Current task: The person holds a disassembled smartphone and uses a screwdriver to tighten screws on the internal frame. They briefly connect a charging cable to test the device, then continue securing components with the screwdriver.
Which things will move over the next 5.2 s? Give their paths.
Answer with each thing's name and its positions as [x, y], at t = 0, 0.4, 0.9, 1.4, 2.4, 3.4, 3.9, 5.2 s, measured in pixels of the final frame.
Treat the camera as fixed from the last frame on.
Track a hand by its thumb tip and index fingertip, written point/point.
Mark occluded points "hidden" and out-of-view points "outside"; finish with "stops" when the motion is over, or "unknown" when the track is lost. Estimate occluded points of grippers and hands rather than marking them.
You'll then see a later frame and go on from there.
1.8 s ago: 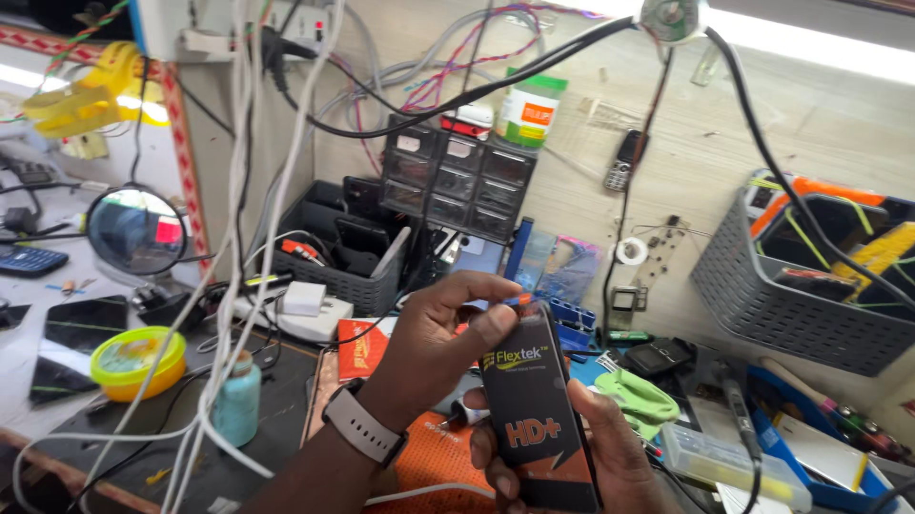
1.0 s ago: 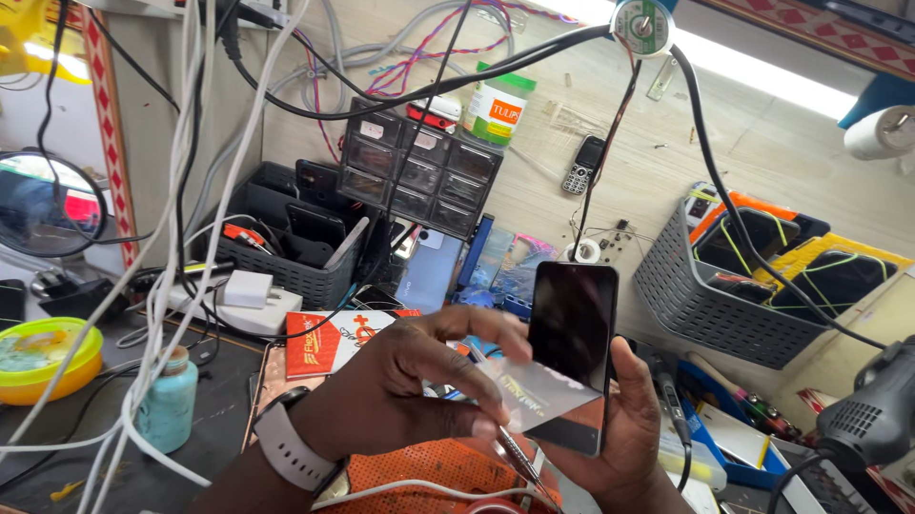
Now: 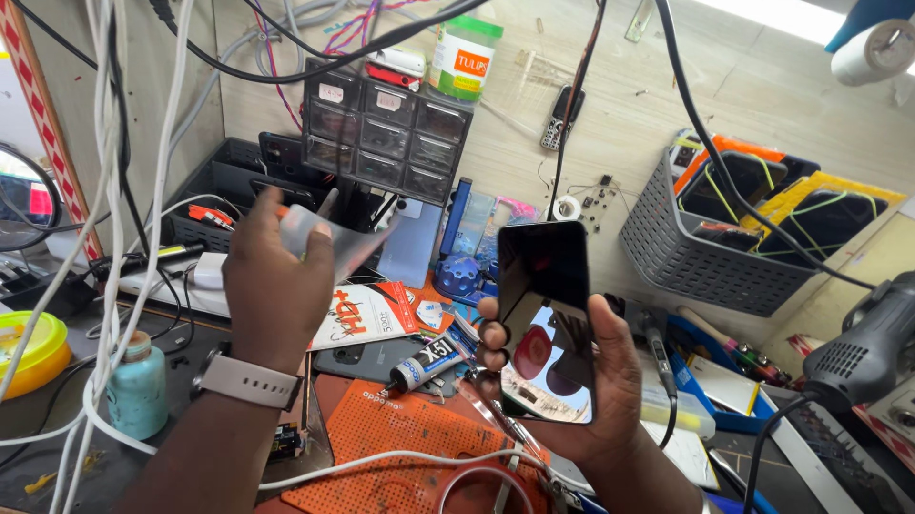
black smartphone with open back: [546, 323] [512, 346] [475, 362] [465, 357] [450, 351] [435, 352] [433, 355] [446, 339]
left hand: [319, 227]/[275, 191] [428, 271]/[414, 255] [433, 292]/[436, 316] [426, 285]/[423, 314] [405, 270]/[401, 309] [389, 250]/[371, 315] [378, 248]/[368, 317] [408, 279]/[402, 327]
right hand: [603, 297]/[490, 304] [571, 311]/[463, 312] [536, 317]/[428, 348] [524, 326]/[425, 350] [443, 422]/[420, 379] [473, 394]/[423, 348] [479, 377]/[424, 348] [523, 381]/[446, 327]

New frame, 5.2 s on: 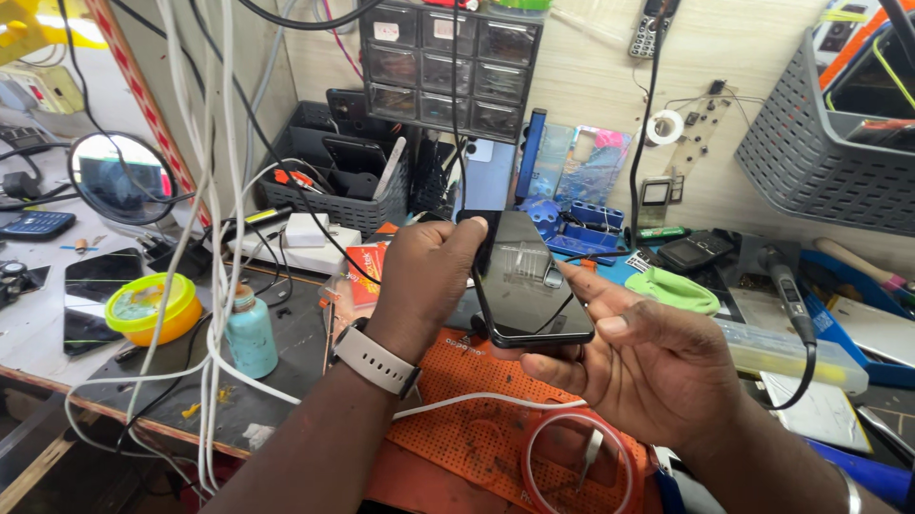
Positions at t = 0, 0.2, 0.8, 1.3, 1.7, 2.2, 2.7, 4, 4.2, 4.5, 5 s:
black smartphone with open back: [523, 280] [528, 279] [520, 273] [521, 276] [517, 259] [513, 252] [529, 241] [455, 238] [449, 235] [439, 234] [433, 238]
silver precision screwdriver: hidden hidden hidden hidden hidden hidden hidden [577, 339] [603, 294] [562, 290] [546, 281]
left hand: [480, 220]/[478, 272] [479, 219]/[476, 276] [474, 219]/[463, 273] [476, 217]/[461, 269] [475, 199]/[465, 244] [459, 191]/[464, 215] [482, 210]/[483, 214] [443, 195]/[473, 204] [434, 199]/[456, 202] [422, 196]/[445, 201] [407, 196]/[430, 202]
right hand: [612, 318]/[523, 266] [618, 315]/[524, 267] [581, 325]/[528, 264] [572, 324]/[524, 262] [547, 340]/[533, 245] [534, 349]/[529, 258] [541, 334]/[546, 246] [575, 365]/[579, 325] [593, 312]/[604, 288] [561, 304]/[575, 266] [549, 275]/[559, 253]

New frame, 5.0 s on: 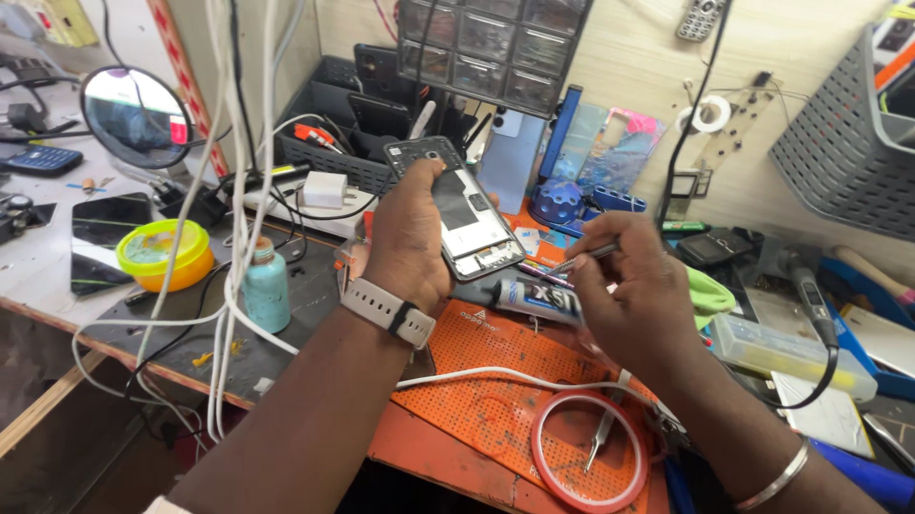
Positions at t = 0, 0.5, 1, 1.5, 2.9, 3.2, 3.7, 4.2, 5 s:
black smartphone with open back: [459, 208] [460, 208] [463, 208] [464, 209] [545, 280] [547, 278] [545, 279] [547, 280] [491, 222]
silver precision screwdriver: [575, 261] [550, 266] [544, 263] [549, 259] [664, 243] [666, 242] [665, 243] [664, 248] [681, 268]
blue and white glue tube: [540, 297] [524, 292] [508, 294] [532, 298] stops
left hand: [437, 161]/[459, 170] [435, 168]/[451, 173] [436, 167]/[452, 172] [437, 166]/[455, 171] [565, 252]/[562, 245] [561, 252]/[564, 244] [559, 255]/[562, 247] [563, 260]/[565, 250] [473, 177]/[521, 174]
right hand: [579, 256]/[591, 234] [549, 274]/[553, 258] [536, 273]/[539, 253] [547, 271]/[549, 255] [679, 252]/[687, 230] [680, 251]/[688, 229] [680, 253]/[687, 228] [679, 253]/[686, 227] [703, 275]/[730, 247]

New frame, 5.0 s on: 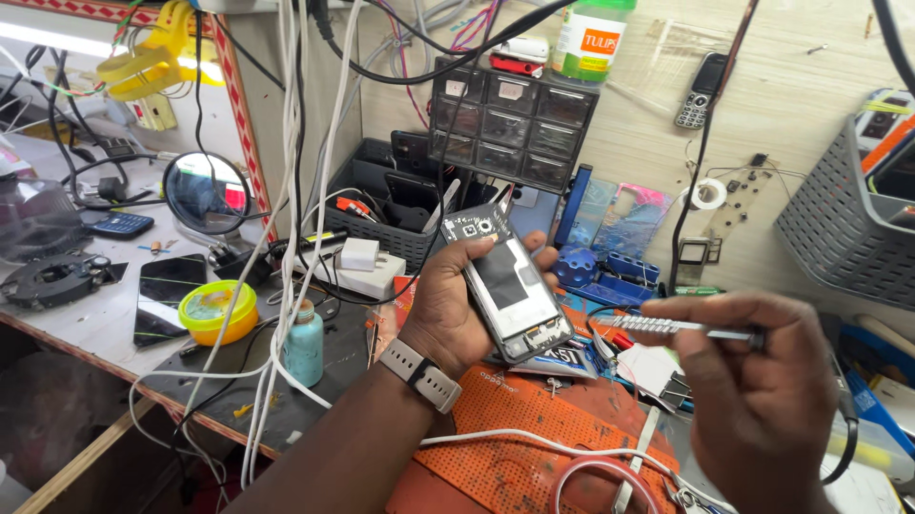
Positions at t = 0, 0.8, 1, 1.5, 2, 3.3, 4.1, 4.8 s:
black smartphone with open back: [505, 281] [507, 285] [507, 285] [503, 288] [497, 286] [447, 257] [452, 258] [461, 261]
silver precision screwdriver: [672, 327] [577, 381] [574, 382] [562, 373] [560, 364] [582, 320] [625, 324] [576, 360]
blue and white glue tube: [555, 358] [555, 358] [555, 358] [555, 358] [555, 358] [555, 358] [602, 319] [613, 325]
left hand: [488, 242]/[531, 239] [485, 228]/[531, 235] [485, 228]/[538, 239] [487, 232]/[536, 240] [479, 233]/[519, 238] [411, 212]/[445, 208] [418, 214]/[446, 210] [427, 217]/[456, 210]
right hand: [692, 334]/[714, 309] [589, 391]/[601, 362] [585, 395]/[595, 365] [556, 401]/[578, 353] [556, 392]/[576, 346] [589, 328]/[597, 303] [602, 335]/[616, 305] [557, 379]/[542, 344]

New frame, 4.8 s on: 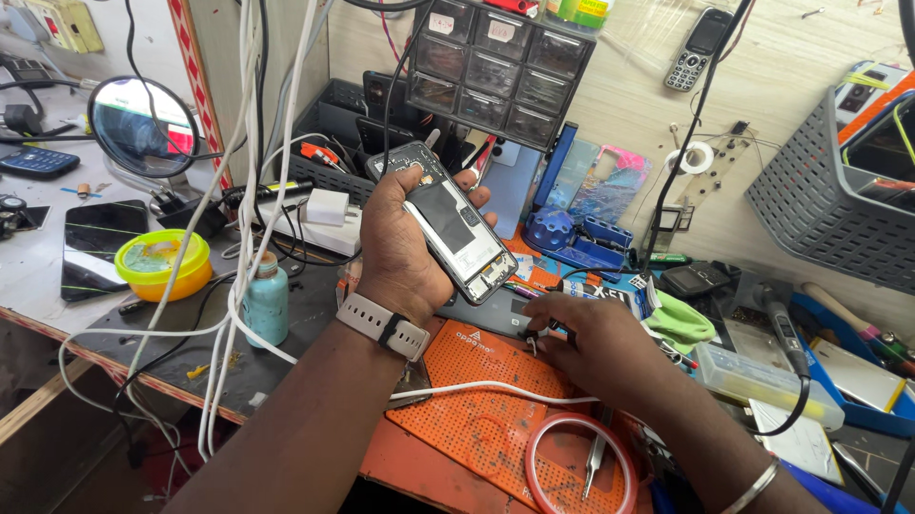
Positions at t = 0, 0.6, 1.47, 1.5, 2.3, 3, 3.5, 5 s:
black smartphone with open back: [445, 223] [448, 225] [447, 222] [446, 221] [475, 271] [466, 240] [476, 251] [489, 259]
silver precision screwdriver: [558, 328] [585, 322] [579, 289] [579, 290] [593, 308] [674, 262] [652, 328] [620, 291]
gray phone back cover: [489, 311] [489, 311] [513, 309] [513, 309] [584, 330] [657, 248] [672, 211] [694, 208]
left hand: [411, 172]/[441, 167] [417, 174]/[448, 171] [415, 171]/[447, 169] [416, 171]/[446, 168] [465, 213]/[496, 232] [445, 181]/[487, 190] [475, 191]/[509, 198] [473, 198]/[521, 207]
right hand: [538, 347]/[524, 312] [553, 330]/[569, 322] [535, 306]/[553, 277] [538, 307]/[553, 279] [568, 329]/[556, 308] [642, 262]/[641, 256] [613, 265]/[605, 297] [571, 281]/[568, 286]

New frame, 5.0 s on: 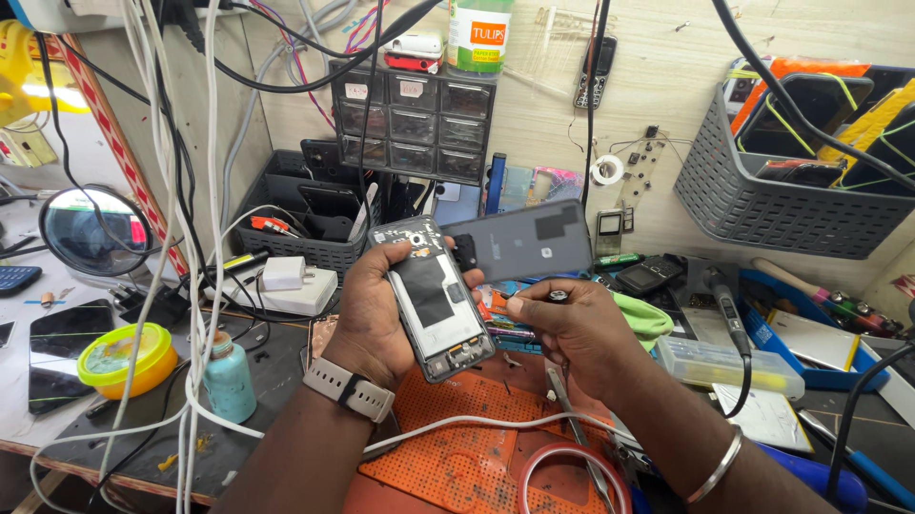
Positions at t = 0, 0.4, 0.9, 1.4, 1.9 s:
black smartphone with open back: [430, 296] [430, 293] [431, 298] [438, 312] [436, 308]
silver precision screwdriver: [558, 303] [578, 311] [609, 289] hidden hidden
gray phone back cover: [518, 243] [519, 240] [530, 235] [445, 288] [433, 299]
left hand: [403, 243]/[453, 242] [403, 239]/[451, 238] [375, 220]/[444, 240] [365, 223]/[457, 235] [359, 221]/[452, 245]
right hand: [510, 302]/[512, 305] [527, 285]/[531, 294] [560, 266]/[564, 247] [501, 327]/[471, 288] [490, 346]/[448, 310]

